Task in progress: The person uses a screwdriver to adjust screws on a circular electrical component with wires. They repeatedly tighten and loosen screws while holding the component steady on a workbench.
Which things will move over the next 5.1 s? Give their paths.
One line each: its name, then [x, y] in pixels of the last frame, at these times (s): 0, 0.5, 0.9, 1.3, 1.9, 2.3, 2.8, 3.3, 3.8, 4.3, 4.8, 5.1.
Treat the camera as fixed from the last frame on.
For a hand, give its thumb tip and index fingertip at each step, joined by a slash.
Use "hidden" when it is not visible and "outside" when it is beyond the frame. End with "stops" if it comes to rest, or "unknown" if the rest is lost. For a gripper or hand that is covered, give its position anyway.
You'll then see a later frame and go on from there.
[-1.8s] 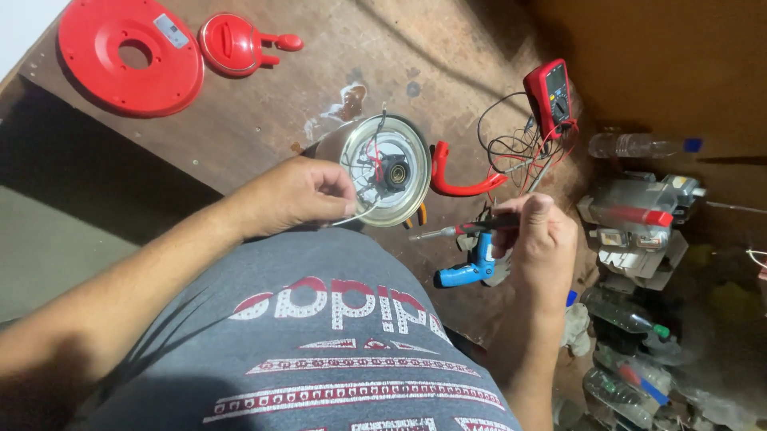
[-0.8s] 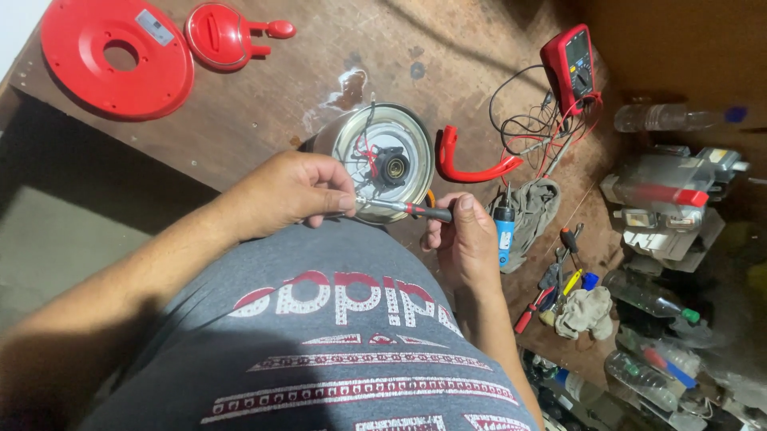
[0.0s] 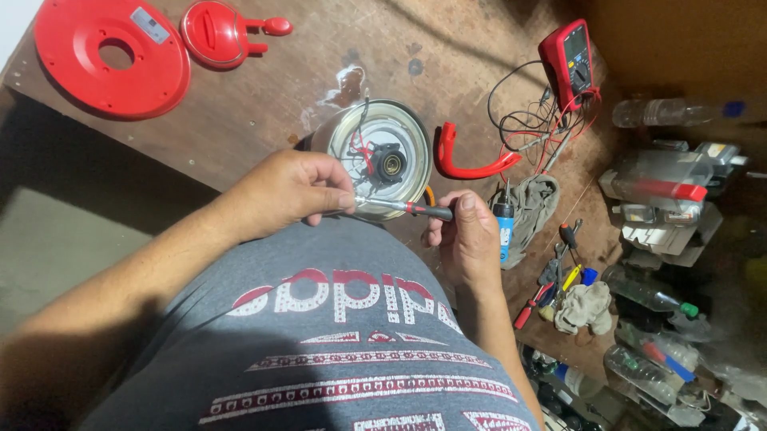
red and black screwdriver: [422, 210] [423, 208] [422, 209] [436, 198] [406, 219] [408, 218] [424, 196] [425, 214] [403, 96] [356, 117] [411, 149] [412, 151]
steel kettle body with exposed wiring: [376, 160] [376, 160] [376, 160] [376, 160] [376, 160] [376, 160] [376, 160] [376, 160] [338, 120] [314, 132] [358, 162] [362, 160]
left hand: [350, 199]/[356, 195] [353, 201]/[358, 194] [355, 198]/[362, 194] [345, 173]/[348, 175] [344, 174]/[349, 184] [344, 174]/[351, 183] [345, 171]/[351, 180] [342, 171]/[349, 179] [298, 146]/[295, 108] [271, 166]/[263, 135] [317, 161]/[308, 156] [320, 158]/[310, 161]
right hand: [469, 195]/[442, 200] [472, 194]/[445, 200] [467, 193]/[440, 200] [488, 196]/[466, 196] [413, 233]/[425, 220] [426, 235]/[436, 223] [446, 187]/[441, 196] [451, 215]/[454, 211] [430, 131]/[431, 115] [394, 138]/[391, 124] [443, 169]/[439, 155] [441, 170]/[436, 156]

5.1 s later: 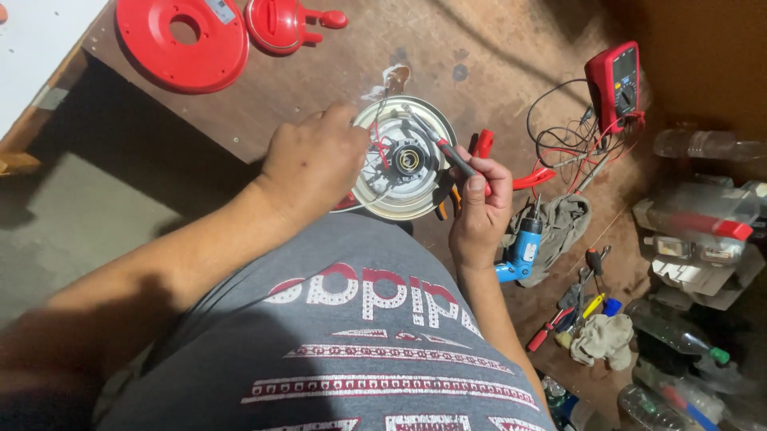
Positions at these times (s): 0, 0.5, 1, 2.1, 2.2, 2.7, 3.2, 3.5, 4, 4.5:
red and black screwdriver: [451, 153] [449, 154] [442, 157] [441, 162] [441, 161] [451, 158] [461, 196] [454, 194] stops
steel kettle body with exposed wiring: [399, 158] [404, 162] [406, 161] [400, 161] [398, 159] [415, 162] stops
left hand: [359, 151]/[349, 153] [362, 171]/[357, 177] [385, 182]/[374, 193] [374, 176]/[367, 165] [373, 175]/[365, 165] [393, 204]/[387, 167] [405, 202]/[397, 170] [407, 199]/[404, 170] [406, 202]/[404, 170] [401, 196]/[404, 172]
right hand: [478, 175]/[474, 161] [479, 176]/[475, 161] [467, 178]/[466, 163] [454, 186]/[456, 169] [455, 185]/[456, 168] [474, 175]/[471, 160] [494, 211]/[492, 198] [486, 203]/[482, 194] [482, 198]/[473, 190] [468, 198]/[481, 177]

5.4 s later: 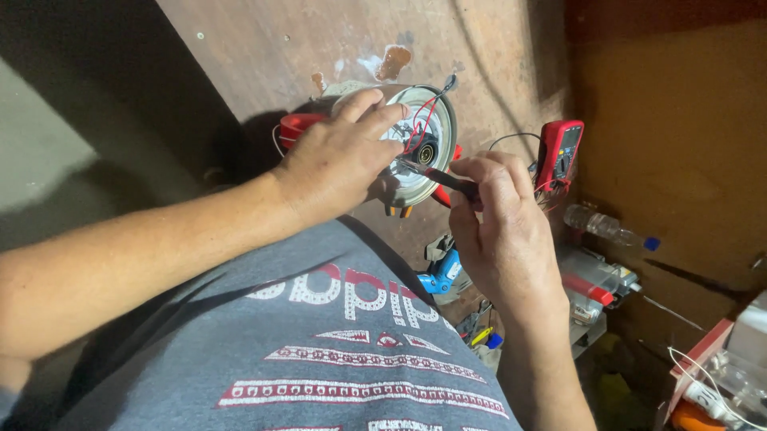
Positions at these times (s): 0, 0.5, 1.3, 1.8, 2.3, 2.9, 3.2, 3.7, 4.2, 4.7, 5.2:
left hand: [368, 174]/[389, 155] [364, 181]/[388, 155] [371, 175]/[386, 156] [368, 173]/[385, 152] [380, 179]/[386, 156] [377, 177]/[387, 155] [368, 173]/[387, 155] [368, 172]/[386, 154] [357, 164]/[384, 155] [365, 168]/[384, 152] [385, 182]/[383, 155]
right hand: [464, 203]/[458, 168] [466, 182]/[478, 172] [462, 204]/[459, 175] [455, 184]/[482, 164] [459, 203]/[471, 171] [460, 201]/[464, 171] [452, 202]/[454, 179] [456, 188]/[472, 170] [454, 196]/[462, 178] [451, 188]/[468, 182] [453, 198]/[473, 191]

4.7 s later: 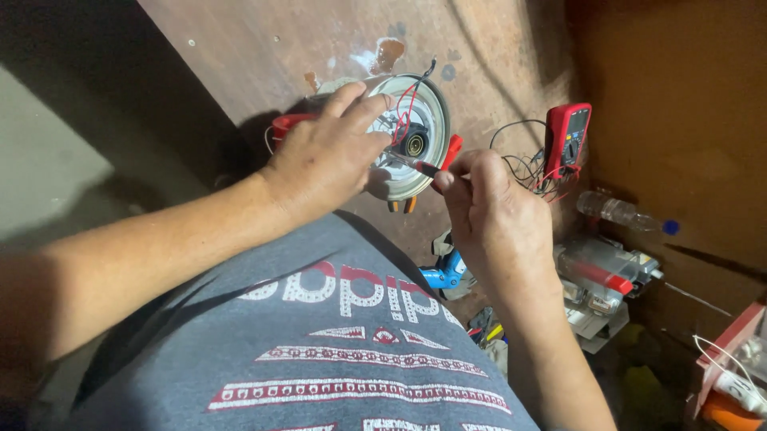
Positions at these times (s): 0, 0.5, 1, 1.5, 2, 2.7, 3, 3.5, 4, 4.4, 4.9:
red and black screwdriver: [430, 170] [439, 174] [436, 179] [487, 128] [431, 103] [435, 82] [431, 75] [417, 69] [425, 79] [424, 77] [425, 85]
steel kettle body with exposed wiring: [391, 138] [392, 138] [390, 136] [397, 134] [388, 129] [393, 128] [390, 125] [384, 120] [388, 117] [381, 111] [372, 116]
left hand: [358, 164]/[376, 147] [380, 177]/[375, 150] [379, 181]/[377, 145] [366, 137]/[373, 105] [352, 122]/[349, 112] [370, 112]/[383, 100] [374, 109]/[379, 104] [378, 113]/[376, 109] [351, 84]/[354, 78] [341, 61]/[346, 54] outside
right hand: [442, 179]/[461, 172] [446, 189]/[467, 181] [447, 198]/[457, 188] [491, 171]/[485, 150] [408, 147]/[418, 126] [420, 128]/[420, 105] [421, 124]/[419, 102] [408, 123]/[408, 105] [416, 126]/[413, 108] [417, 125]/[416, 107] [415, 126]/[423, 110]

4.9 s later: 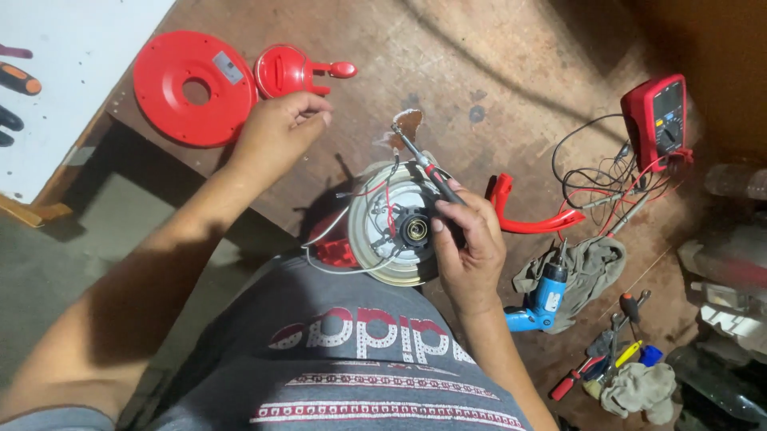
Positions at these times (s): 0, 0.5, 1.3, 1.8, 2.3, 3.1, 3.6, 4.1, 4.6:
red and black screwdriver: [436, 177] [466, 189] [463, 191] [456, 195] [450, 184] [434, 180] [435, 181] [433, 182] [451, 186]
steel kettle body with exposed wiring: [393, 223] [407, 229] [409, 225] [411, 229] [414, 222] [410, 220] [413, 222] [411, 222] [419, 226]
left hand: [324, 118]/[330, 110] [297, 142]/[303, 131] [405, 4]/[408, 8] unknown
right hand: [437, 217]/[441, 202] [467, 217]/[469, 210] [466, 227]/[462, 220] [463, 225]/[458, 218] [458, 218]/[452, 208] [441, 217]/[433, 208] [440, 217]/[432, 207] [437, 218]/[430, 209] [460, 222]/[454, 208]

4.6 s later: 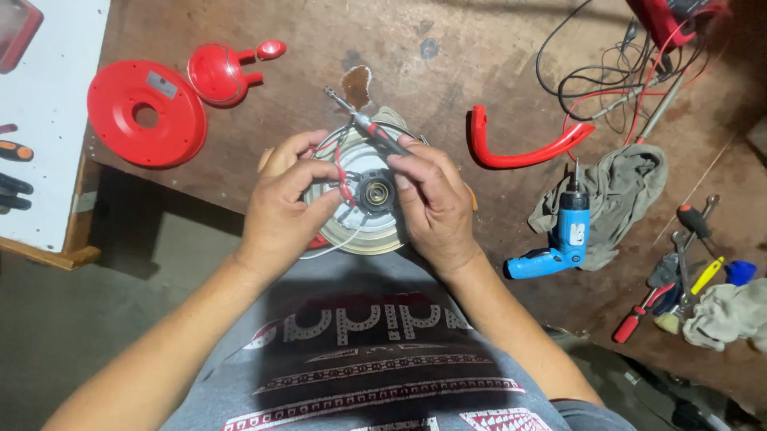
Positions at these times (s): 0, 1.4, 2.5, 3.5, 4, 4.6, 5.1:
red and black screwdriver: [381, 135] [490, 243] [482, 242] [479, 244] [476, 240] [474, 240] [471, 250]
steel kettle body with exposed wiring: [364, 188] [412, 208] stops
left hand: [342, 192]/[338, 176] [420, 221]/[423, 205] [419, 218]/[420, 206] [412, 215]/[413, 209] [413, 216]/[412, 210] [410, 216]/[408, 196] [408, 216]/[404, 196]
right hand: [404, 172]/[392, 158] [515, 261]/[519, 247] [505, 252]/[514, 222] [503, 266]/[501, 225] [498, 253]/[510, 216] [495, 251]/[505, 220] [489, 268]/[486, 228]

